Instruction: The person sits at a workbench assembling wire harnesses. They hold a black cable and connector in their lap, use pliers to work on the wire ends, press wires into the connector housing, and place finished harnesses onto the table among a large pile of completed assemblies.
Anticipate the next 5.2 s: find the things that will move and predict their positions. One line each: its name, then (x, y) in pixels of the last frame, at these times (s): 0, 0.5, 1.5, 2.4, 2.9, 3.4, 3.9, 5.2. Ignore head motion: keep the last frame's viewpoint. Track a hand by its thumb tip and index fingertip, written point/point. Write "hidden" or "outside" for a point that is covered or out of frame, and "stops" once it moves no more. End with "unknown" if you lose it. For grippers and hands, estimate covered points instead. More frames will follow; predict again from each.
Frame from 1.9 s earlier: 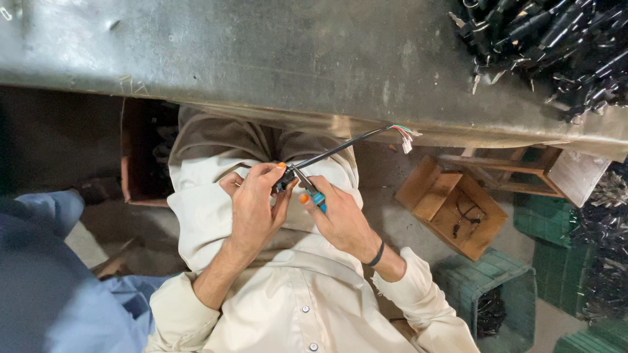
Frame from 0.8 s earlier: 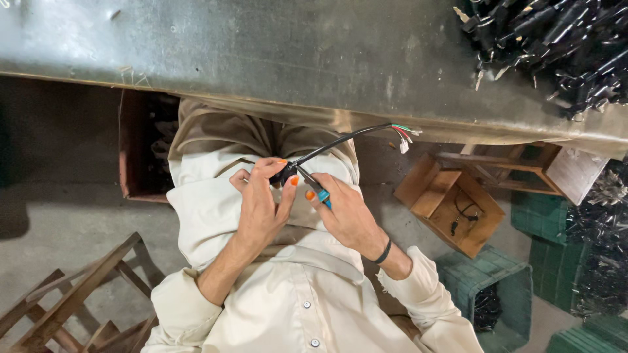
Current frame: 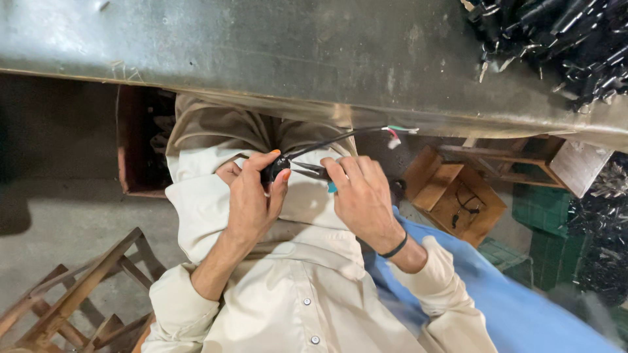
blue-handled needle-nose pliers: (330, 177) (331, 176) (337, 168) (447, 35) (447, 35) (447, 35) (433, 61) (310, 170)
black ignition switch wire harness: (314, 147) (312, 151) (311, 168) (307, 187) (298, 183) (310, 163) (271, 90) (305, 136)
left hand: (288, 173)/(274, 155) (287, 175)/(271, 162) (284, 177)/(285, 161) (294, 203)/(285, 177) (289, 200)/(280, 175) (283, 182)/(268, 161) (256, 151)/(227, 128) (283, 184)/(266, 161)
right hand: (339, 185)/(325, 161) (344, 181)/(330, 159) (353, 160)/(342, 151) (342, 194)/(320, 184) (325, 182)/(309, 176) (312, 194)/(311, 201) (418, 75)/(442, 68) (300, 174)/(303, 149)

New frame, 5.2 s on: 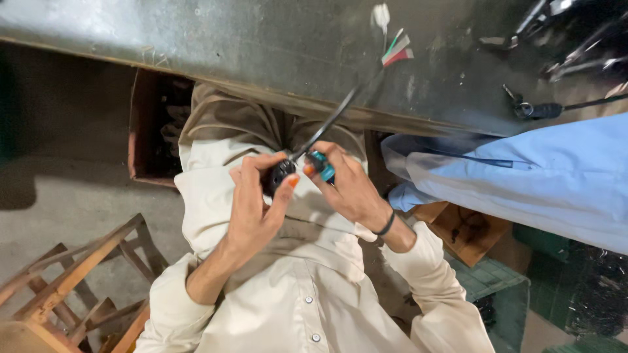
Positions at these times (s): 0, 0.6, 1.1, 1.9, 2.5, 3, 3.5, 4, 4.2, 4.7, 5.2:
blue-handled needle-nose pliers: (323, 168) (323, 185) (320, 186) (316, 189) (333, 184) (323, 191) (317, 189) (332, 191) (320, 186) (317, 193) (313, 190)
black ignition switch wire harness: (318, 135) (313, 121) (316, 124) (318, 128) (333, 156) (322, 136) (324, 144) (338, 160) (321, 139) (316, 128) (317, 128)
left hand: (292, 180)/(277, 157) (293, 169)/(280, 152) (293, 172)/(280, 155) (292, 175)/(280, 156) (305, 208)/(293, 186) (294, 181)/(281, 163) (293, 194)/(287, 177) (303, 215)/(299, 200) (292, 190)/(283, 173) (282, 176)/(278, 153) (285, 176)/(277, 156)
right hand: (309, 173)/(314, 148) (310, 185)/(313, 171) (305, 189)/(308, 171) (306, 193)/(307, 175) (315, 168)/(324, 166) (317, 198)/(321, 180) (313, 192)/(306, 174) (312, 169)/(326, 178) (320, 193)/(316, 175) (312, 197)/(314, 177) (307, 197)/(310, 177)

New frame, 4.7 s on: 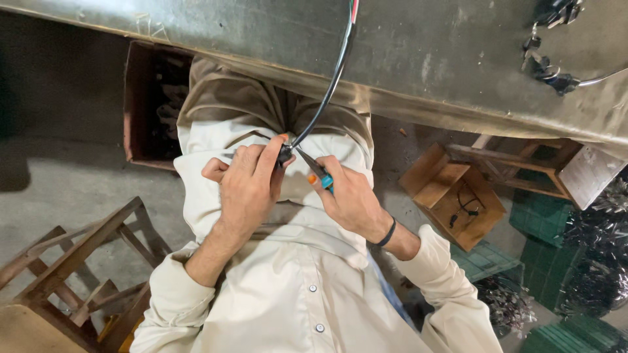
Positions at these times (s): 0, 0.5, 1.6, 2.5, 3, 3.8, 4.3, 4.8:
blue-handled needle-nose pliers: (323, 178) (320, 176) (319, 172) (320, 175) (330, 168) outside (472, 0) (472, 0)
black ignition switch wire harness: hidden hidden hidden hidden hidden hidden (265, 14) (264, 43)
left hand: (285, 160)/(282, 136) (289, 160)/(282, 140) (292, 169)/(286, 150) (294, 163)/(282, 144) (300, 155)/(289, 131) outside (274, 74)/(286, 78) (317, 153)/(338, 129)
right hand: (316, 182)/(319, 162) (312, 183)/(315, 161) (305, 175)/(309, 155) (307, 178)/(315, 162) (320, 171)/(327, 153) (420, 28)/outside (294, 149)/(292, 144) (328, 163)/(327, 172)

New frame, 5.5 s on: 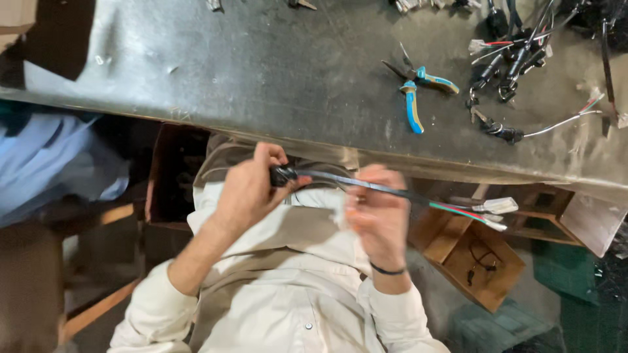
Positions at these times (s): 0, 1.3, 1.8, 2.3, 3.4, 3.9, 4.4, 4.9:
blue-handled needle-nose pliers: (414, 83) (414, 83) (414, 83) (414, 83) (424, 90) (312, 205) (318, 189) (313, 204)
black ignition switch wire harness: (329, 177) (348, 246) (346, 222) (350, 186) (310, 149) (310, 164) (318, 169) (309, 152)
left hand: (302, 184)/(280, 154) (302, 239)/(298, 223) (318, 229)/(312, 205) (314, 215)/(316, 186) (280, 203)/(266, 175) (279, 196)/(272, 179) (291, 204)/(283, 182) (282, 192)/(275, 174)
right hand: (354, 211)/(368, 187) (324, 241)/(314, 230) (323, 229)/(320, 215) (327, 206)/(322, 201) (412, 99)/(441, 81) (318, 226)/(312, 205) (312, 196)/(311, 180) (310, 211)/(310, 190)

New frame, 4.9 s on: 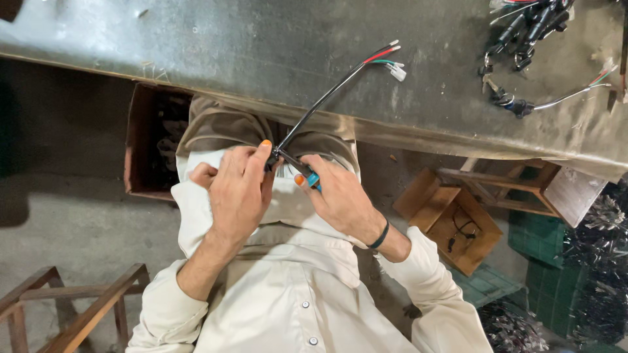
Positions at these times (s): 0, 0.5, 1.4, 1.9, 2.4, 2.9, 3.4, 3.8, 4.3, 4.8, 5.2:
blue-handled needle-nose pliers: (310, 177) (313, 182) (335, 182) (321, 179) outside stops
black ignition switch wire harness: (304, 119) (315, 125) (347, 174) (314, 120) hidden hidden hidden hidden hidden hidden hidden
black ignition switch wire harness: hidden hidden hidden hidden hidden outside (259, 84) (257, 91) (296, 127) (344, 173) (330, 165)
left hand: (275, 162)/(267, 142) (286, 168)/(275, 145) (310, 217)/(301, 189) (294, 170)/(281, 153) outside outside (264, 115)/(275, 127) (240, 103)/(247, 83) (250, 102)/(278, 78) (309, 194)/(302, 168) (294, 194)/(296, 177)
right hand: (304, 183)/(304, 161) (303, 185)/(306, 168) (317, 168)/(329, 169) (313, 187)/(319, 169) (396, 59)/(452, 25) (399, 61)/(419, 50) (275, 190)/(274, 191) (299, 219)/(300, 223) (380, 227)/(364, 234) (324, 181)/(333, 168) (323, 174)/(329, 161)

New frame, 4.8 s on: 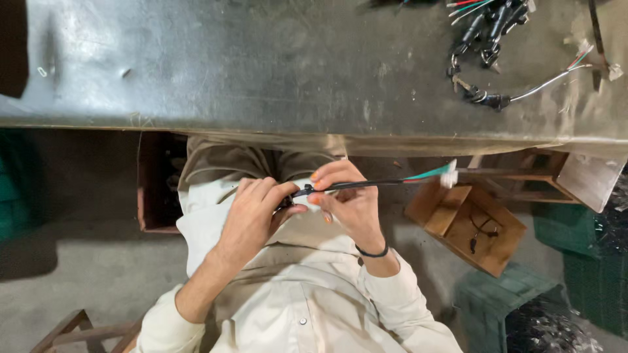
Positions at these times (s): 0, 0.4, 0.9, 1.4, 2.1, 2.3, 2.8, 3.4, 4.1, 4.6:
blue-handled needle-nose pliers: outside outside outside outside outside outside (405, 9) (289, 198) stops
black ignition switch wire harness: (334, 187) (322, 181) (335, 218) (328, 226) (346, 187) (340, 162) (292, 139) (300, 156) (296, 145) (309, 149)
left hand: (303, 212)/(293, 188) (290, 214)/(290, 197) (281, 227)/(280, 216) (292, 233)/(286, 220) (317, 210)/(310, 163) (293, 196)/(303, 160) (263, 192)/(255, 165) (270, 190)/(261, 176) (276, 188)/(261, 172) (286, 190)/(271, 172)
right hand: (315, 197)/(322, 184) (316, 191)/(321, 178) (309, 227)/(298, 215) (310, 233)/(300, 224) (328, 196)/(327, 189) (311, 186)/(311, 177) (403, 36)/(417, 23) (311, 216)/(301, 193) (299, 201)/(297, 183) (306, 200)/(307, 182)

